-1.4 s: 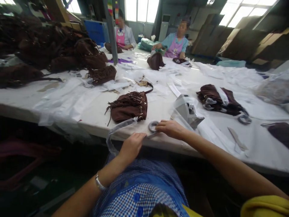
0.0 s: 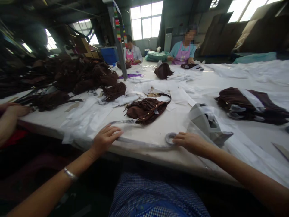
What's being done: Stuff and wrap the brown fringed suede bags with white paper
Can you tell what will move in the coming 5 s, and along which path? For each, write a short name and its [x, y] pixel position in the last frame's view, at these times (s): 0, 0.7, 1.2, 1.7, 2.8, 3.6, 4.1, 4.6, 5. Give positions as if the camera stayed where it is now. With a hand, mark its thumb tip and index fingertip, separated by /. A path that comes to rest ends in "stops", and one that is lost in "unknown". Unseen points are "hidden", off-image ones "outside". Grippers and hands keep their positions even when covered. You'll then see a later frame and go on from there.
bag strap wrapped in white paper: [171, 139] [220, 164] [166, 141] [165, 141] [166, 140] [166, 143] [165, 142] [164, 144] [165, 145]
left hand: [116, 136]/[123, 134] [126, 162]/[113, 167] [134, 142]/[139, 140] [157, 144]/[162, 141] [161, 141]/[163, 143] [162, 148]/[162, 147] [159, 149]/[162, 148] [161, 153]/[166, 146] [167, 152]/[166, 144]
right hand: [178, 142]/[175, 146] [242, 168]/[219, 167] [173, 144]/[168, 147] [173, 144]/[169, 147] [174, 144]/[169, 147] [174, 148]/[167, 147] [172, 148]/[168, 149] [171, 149]/[165, 149] [170, 151]/[164, 148]

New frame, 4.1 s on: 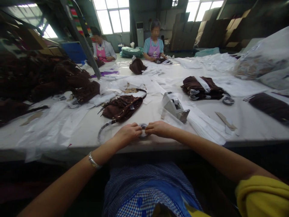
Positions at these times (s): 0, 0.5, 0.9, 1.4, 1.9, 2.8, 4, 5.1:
bag strap wrapped in white paper: [143, 130] [142, 132] [143, 132] [143, 131] [144, 130] [141, 129] [113, 143] [115, 144]
left hand: [138, 136]/[141, 135] [140, 140]/[143, 132] [145, 138]/[144, 131] [144, 137]/[144, 131] [140, 135]/[142, 130] [137, 135]/[141, 129] [113, 149]/[113, 147] [115, 151]/[113, 148]
right hand: [149, 133]/[146, 135] [149, 134]/[144, 136] [148, 136]/[142, 135] [148, 135]/[142, 134] [151, 132]/[144, 134] [146, 135]/[142, 136] [113, 159]/[115, 156] [150, 128]/[152, 127]

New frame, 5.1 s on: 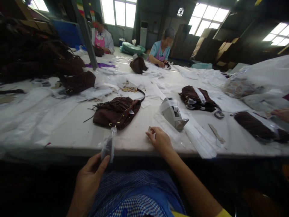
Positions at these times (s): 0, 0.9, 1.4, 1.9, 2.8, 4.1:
small brown strip: [150, 129] [143, 129] [128, 149] hidden hidden hidden
left hand: [108, 157]/[105, 152] [109, 158]/[107, 150] [109, 158]/[108, 151] [110, 159]/[108, 151] [109, 160]/[110, 151] [103, 158]/[87, 143]
right hand: [148, 133]/[150, 132] [147, 129]/[150, 130] [124, 151]/[121, 151] [117, 150]/[115, 150] [108, 159]/[105, 153] [110, 158]/[111, 155]

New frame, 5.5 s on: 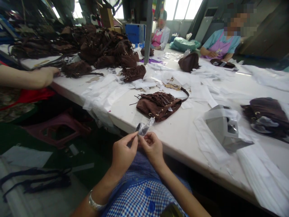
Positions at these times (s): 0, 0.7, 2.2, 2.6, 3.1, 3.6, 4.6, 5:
bag strap wrapped in white paper: [143, 129] [142, 131] [147, 131] [147, 131] [150, 130] [150, 128] [153, 131] [156, 128]
left hand: [138, 138]/[139, 132] [134, 138]/[136, 134] [137, 144]/[138, 129] [137, 145]/[136, 127] [144, 136]/[143, 130] [148, 139]/[145, 132] [152, 139]/[148, 133] [154, 136]/[151, 130]
right hand: [140, 137]/[143, 137] [139, 140]/[141, 138] [141, 138]/[144, 140] [141, 139]/[144, 139] [148, 138]/[147, 139] [167, 136]/[166, 131] [247, 148]/[244, 149] [206, 149]/[204, 149]

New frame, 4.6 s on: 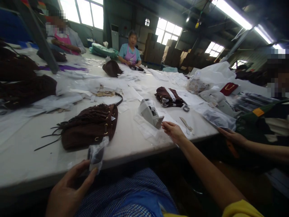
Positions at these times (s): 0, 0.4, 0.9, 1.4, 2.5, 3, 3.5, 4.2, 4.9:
brown fringed suede bag: [89, 127] [89, 127] [89, 127] [89, 127] [89, 127] [89, 127] [89, 127] [89, 127] [88, 118]
bag strap wrapped in white paper: [96, 157] [91, 157] [49, 197] [43, 209] hidden hidden [86, 167] [79, 165] [1, 139]
left hand: [96, 170]/[90, 164] [96, 165]/[91, 159] [97, 173]/[94, 164] [97, 176]/[95, 166] unknown
right hand: [162, 122]/[162, 123] [144, 141]/[144, 141] [98, 170]/[103, 169] [105, 166]/[103, 165] unknown

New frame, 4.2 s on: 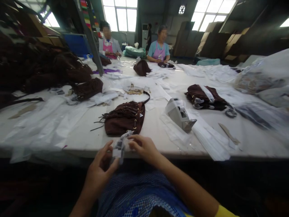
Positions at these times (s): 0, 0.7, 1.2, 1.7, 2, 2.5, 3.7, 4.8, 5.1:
brown fringed suede bag: [124, 118] [122, 112] [119, 108] [121, 113] [122, 113] [122, 113] [122, 116] stops
bag strap wrapped in white paper: [119, 148] [81, 118] stops
left hand: [117, 158]/[110, 142] [116, 121]/[118, 115] [103, 106]/[105, 103] [110, 123]/[113, 119] [105, 122]/[104, 113] [102, 122]/[95, 112] [107, 127]/[114, 115] [116, 128]/[117, 115] [114, 128]/[118, 116]
right hand: [129, 143]/[128, 140] [148, 106]/[146, 107] [139, 112]/[135, 107] [140, 113]/[142, 109] [142, 114]/[140, 106] [145, 118]/[139, 109] [139, 123]/[140, 124] [122, 120]/[124, 114] [119, 114]/[119, 113]

